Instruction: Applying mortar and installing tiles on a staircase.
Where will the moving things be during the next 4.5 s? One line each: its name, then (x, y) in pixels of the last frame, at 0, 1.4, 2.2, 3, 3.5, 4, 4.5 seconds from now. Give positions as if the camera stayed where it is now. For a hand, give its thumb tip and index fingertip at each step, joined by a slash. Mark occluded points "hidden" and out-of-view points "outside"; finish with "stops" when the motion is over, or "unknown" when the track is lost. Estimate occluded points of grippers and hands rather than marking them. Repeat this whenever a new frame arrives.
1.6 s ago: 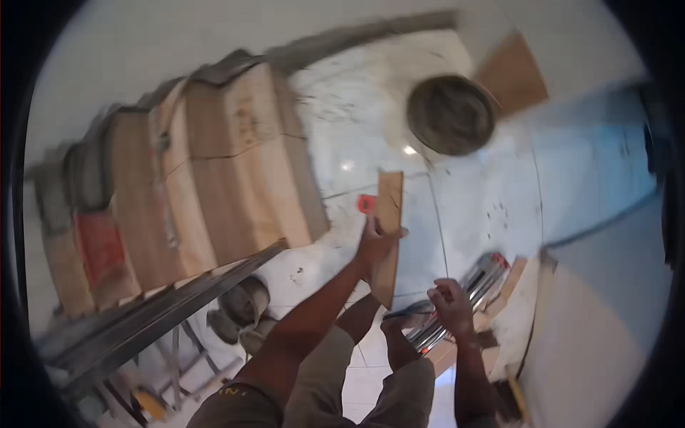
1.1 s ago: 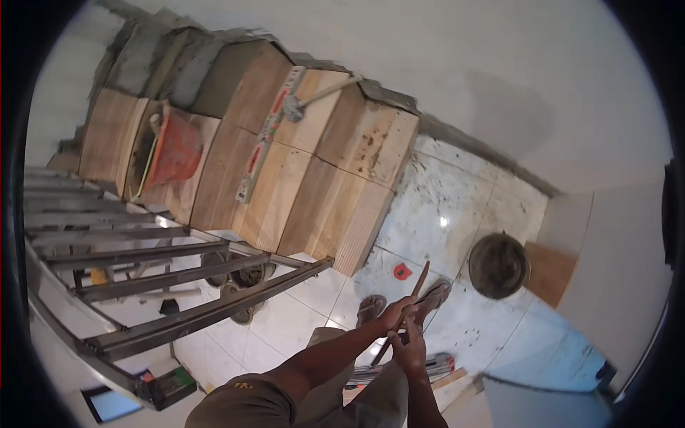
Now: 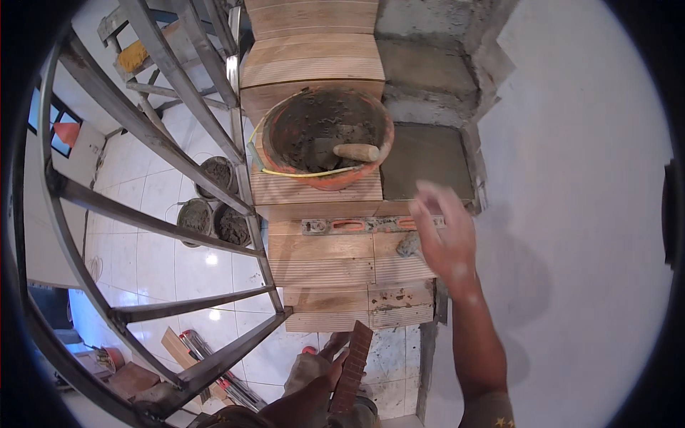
narrow ribbed wood-look tile: (351, 369) (315, 385) (298, 397) (317, 402) (326, 412) (329, 421) (334, 418)
mortar trowel with wooden handle: (336, 152) (349, 427) (322, 412) (321, 405) (325, 414) (328, 419) (317, 424)
left hand: (347, 349)/(364, 360) (320, 367)/(326, 383) (312, 388)/(302, 397) (334, 389)/(323, 400) (347, 404)/(333, 413) (354, 411)/(340, 424) (361, 411)/(345, 414)
right hand: (410, 211)/(417, 195) outside (319, 415)/(315, 417) (316, 404)/(312, 406) (312, 418)/(313, 422) outside outside

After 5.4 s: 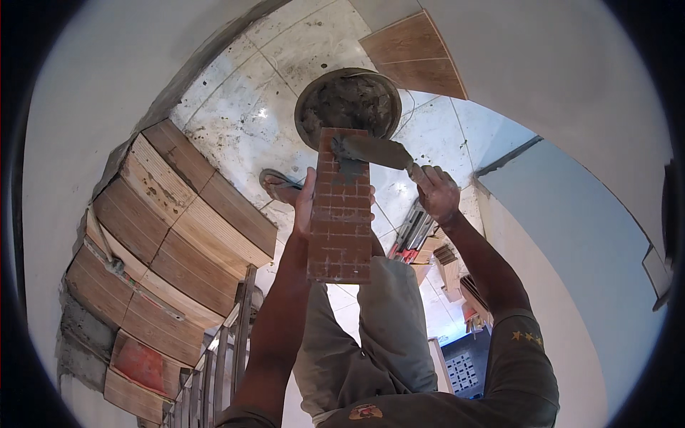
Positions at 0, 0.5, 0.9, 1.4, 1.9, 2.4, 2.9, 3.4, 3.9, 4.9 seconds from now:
narrow ribbed wood-look tile: (341, 207) (342, 200) (349, 200) (353, 190) (354, 186) (356, 194) (365, 207) (359, 206) (356, 201) (361, 203)
mortar trowel with wooden handle: (393, 157) (388, 135) (380, 151) (384, 185) (403, 214) (408, 144) (387, 141) (403, 130) (385, 127) (393, 135)
left hand: (309, 165)/(363, 170) (306, 162)/(361, 163) (312, 158)/(364, 166) (312, 158)/(352, 156) (316, 154)/(356, 154) (325, 158)/(370, 167) (330, 166)/(383, 170) (321, 169)/(375, 172) (319, 164)/(373, 169) (328, 162)/(378, 172)
right hand: (422, 181)/(414, 165) (417, 169)/(411, 153) (407, 186)/(400, 169) (413, 219)/(405, 200) (430, 246)/(422, 224) (420, 194)/(420, 173) (411, 178)/(408, 158) (420, 168)/(418, 151) (409, 166)/(404, 144) (412, 173)/(409, 153)

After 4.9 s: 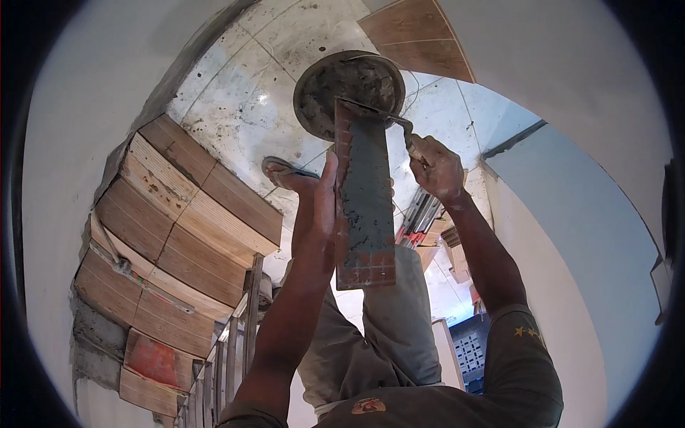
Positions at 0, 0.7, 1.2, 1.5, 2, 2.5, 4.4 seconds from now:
narrow ribbed wood-look tile: (364, 194) (358, 192) (350, 183) (346, 186) (334, 177) (328, 164) (154, 297)
mortar trowel with wooden handle: (395, 120) (390, 135) (388, 163) (388, 179) (390, 196) (410, 191) (368, 124)
left hand: (327, 152)/(380, 161) (322, 150)/(376, 155) (315, 142)/(368, 151) (316, 137)/(362, 148) (298, 132)/(338, 130) (289, 133)/(334, 125) (153, 305)/(153, 288)
right hand: (416, 159)/(413, 138) (414, 177)/(408, 157) (416, 199)/(407, 182) (415, 214)/(407, 193) (420, 226)/(413, 209) (432, 237)/(428, 219) (348, 118)/(346, 109)

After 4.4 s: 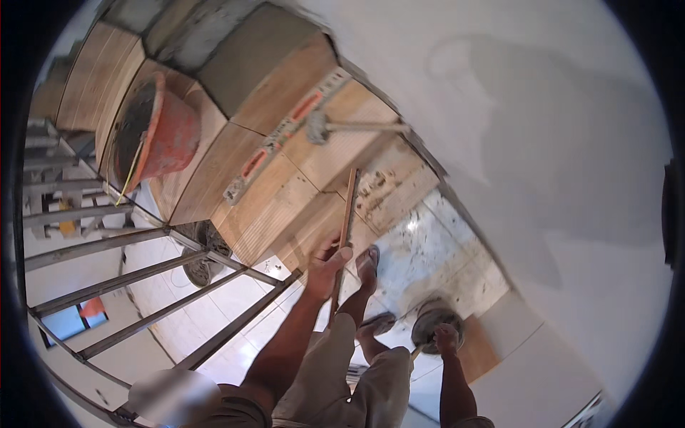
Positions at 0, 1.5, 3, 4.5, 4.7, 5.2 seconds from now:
narrow ribbed wood-look tile: (345, 241) (271, 69) (278, 73) (275, 73) stops
rubber mallet with wooden handle: (342, 126) (342, 126) (342, 126) (259, 17) (235, 22) (244, 25)
left hand: (348, 251)/(344, 228) (291, 75)/(275, 51) (301, 70)/(284, 48) (303, 71)/(276, 47) (294, 80)/(264, 59) (294, 79)/(265, 60)
right hand: (432, 329)/(435, 325) (452, 259)/(454, 256) (409, 186)/(412, 184) (298, 2)/(303, 7) (267, 15)/(277, 17) (271, 18)/(276, 24)

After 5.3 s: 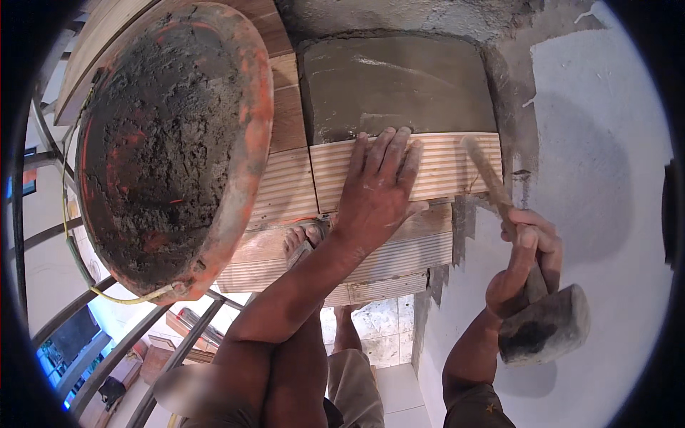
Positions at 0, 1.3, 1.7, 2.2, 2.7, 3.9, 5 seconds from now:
rubber mallet with wooden handle: (526, 260) (521, 270) (514, 259) (510, 259) (520, 257) (521, 231) (548, 262)
right hand: (529, 234)/(518, 230) (500, 248)/(504, 246) (508, 223)/(499, 229) (509, 218)/(498, 226) (517, 209)/(503, 222) (525, 195)/(510, 207) (533, 241)/(524, 249)

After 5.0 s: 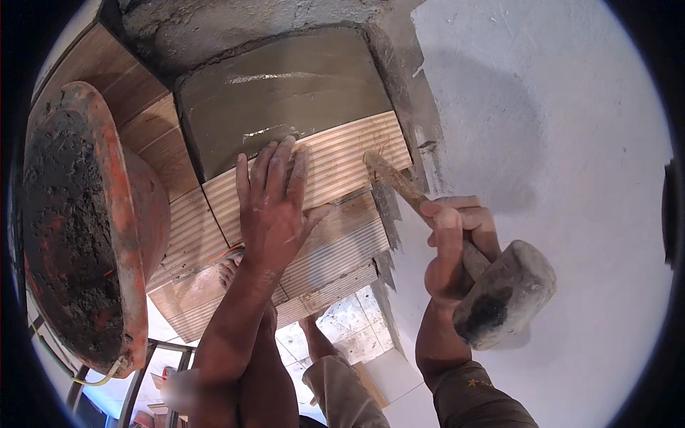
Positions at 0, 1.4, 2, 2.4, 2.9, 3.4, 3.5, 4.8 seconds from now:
narrow ribbed wood-look tile: (310, 174) (301, 175) (300, 176) (304, 175) (303, 174) (306, 173) (308, 171) (309, 265)
rubber mallet with wooden handle: (463, 246) (443, 259) (433, 306) (360, 286) (360, 259) (344, 254) (345, 254) (380, 269)
left hand: (325, 211)/(302, 151) (335, 206)/(305, 141) (334, 209)/(308, 142) (339, 210)/(316, 144) (335, 207)/(308, 142) (322, 209)/(311, 140) (322, 209)/(310, 140) (238, 314)/(323, 250)
right hand: (452, 216)/(445, 226) (453, 225)/(445, 232) (426, 283)/(423, 294) (353, 272)/(359, 267) (352, 246)/(360, 251) (340, 249)/(347, 248) (339, 250)/(347, 247) (375, 333)/(380, 332)

